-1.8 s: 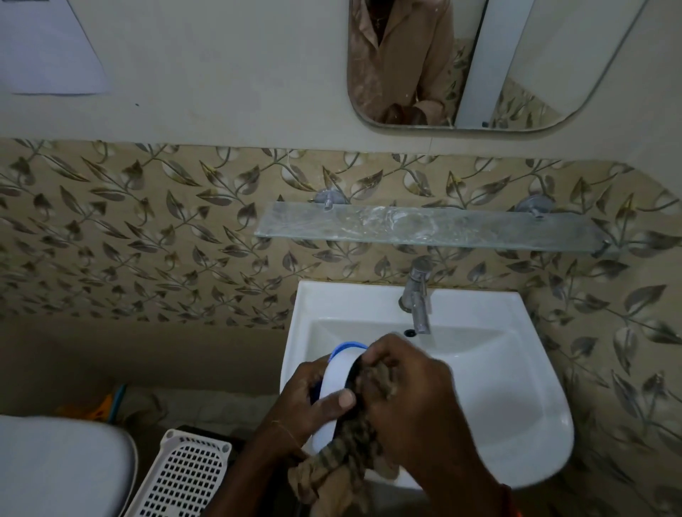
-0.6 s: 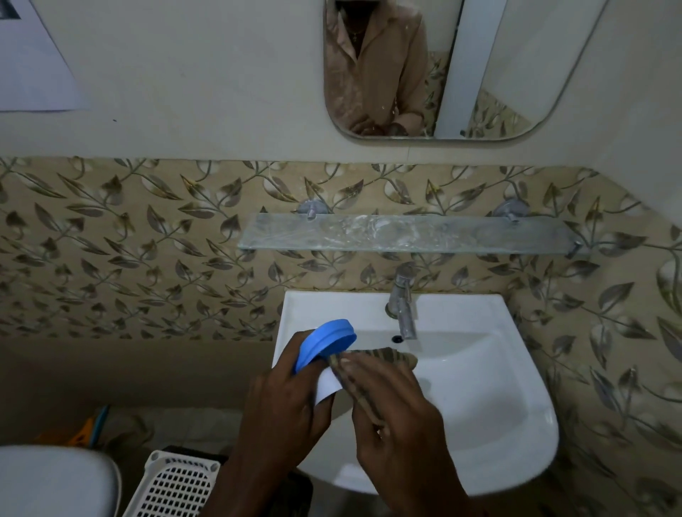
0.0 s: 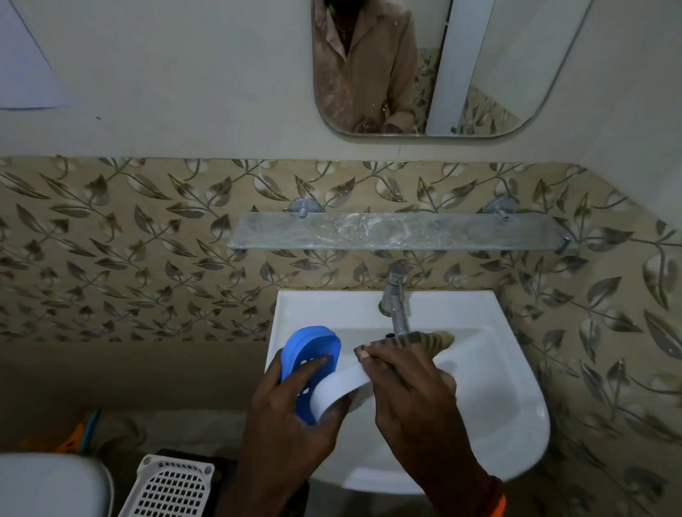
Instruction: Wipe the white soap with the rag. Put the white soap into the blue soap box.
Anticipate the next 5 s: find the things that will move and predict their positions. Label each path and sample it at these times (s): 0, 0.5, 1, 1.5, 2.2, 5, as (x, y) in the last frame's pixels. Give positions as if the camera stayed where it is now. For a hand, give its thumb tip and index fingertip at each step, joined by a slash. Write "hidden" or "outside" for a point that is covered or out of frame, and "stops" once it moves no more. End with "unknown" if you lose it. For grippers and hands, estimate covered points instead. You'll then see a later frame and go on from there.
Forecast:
white soap box lid: (343, 384) (340, 374) (329, 388) (328, 397) (344, 386) hidden
blue soap box base: (309, 362) (302, 353) (305, 354) (294, 367) (286, 376) hidden
brown checked rag: (410, 346) (389, 388) (361, 399) (361, 419) (365, 426) (385, 421)
left hand: (350, 401)/(331, 357) (324, 389)/(318, 368) (333, 394)/(324, 368) (321, 403)/(312, 383) (324, 406)/(305, 367) unknown
right hand: (377, 374)/(369, 352) (383, 364)/(388, 338) (358, 393)/(353, 343) (367, 381)/(364, 345) (381, 368)/(378, 344) (380, 337)/(375, 305)

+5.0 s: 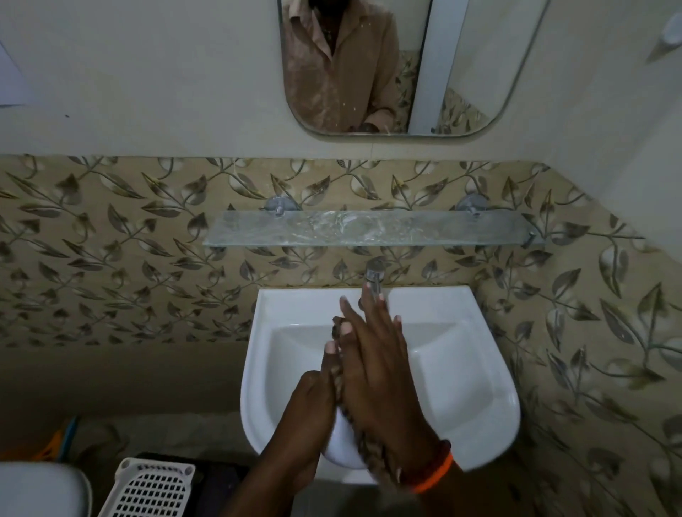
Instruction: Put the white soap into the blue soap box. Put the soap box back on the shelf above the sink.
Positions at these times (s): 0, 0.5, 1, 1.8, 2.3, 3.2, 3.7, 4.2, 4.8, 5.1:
white soap box lid: hidden (346, 416) (315, 352) (330, 375) (339, 367) (338, 366) (341, 367) (333, 330) (381, 211) (373, 199)
blue soap box base: hidden hidden (314, 333) (312, 359) (311, 375) (312, 374) (316, 373) (326, 369) (380, 238) (372, 221)
brown checked rag: (354, 410) (360, 406) (322, 368) (381, 410) (370, 401) (368, 403) (370, 408) (384, 412) (427, 293) (411, 260)
right hand: (349, 329)/(346, 299) (354, 319)/(352, 298) (328, 372)/(332, 328) (343, 380)/(372, 346) (313, 418)/(359, 337) (312, 423)/(358, 341) (317, 422)/(362, 337) (354, 376)/(392, 347) (424, 211)/(419, 227) (405, 196)/(404, 211)

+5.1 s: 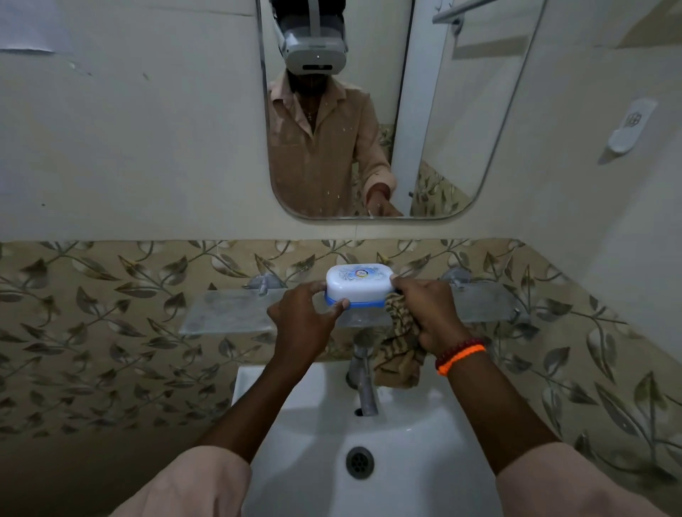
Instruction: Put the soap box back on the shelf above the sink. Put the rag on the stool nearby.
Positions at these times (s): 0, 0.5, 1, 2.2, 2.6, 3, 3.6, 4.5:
brown checked rag: (401, 343) (401, 349) (397, 352) (270, 511) outside outside outside outside
left hand: (345, 297)/(326, 283) (343, 314)/(326, 297) (347, 327)/(341, 314) (200, 465)/(222, 464) outside outside outside outside
right hand: (391, 277)/(390, 292) (384, 284)/(389, 298) (401, 297)/(399, 290) (290, 463)/(248, 427) outside outside outside outside

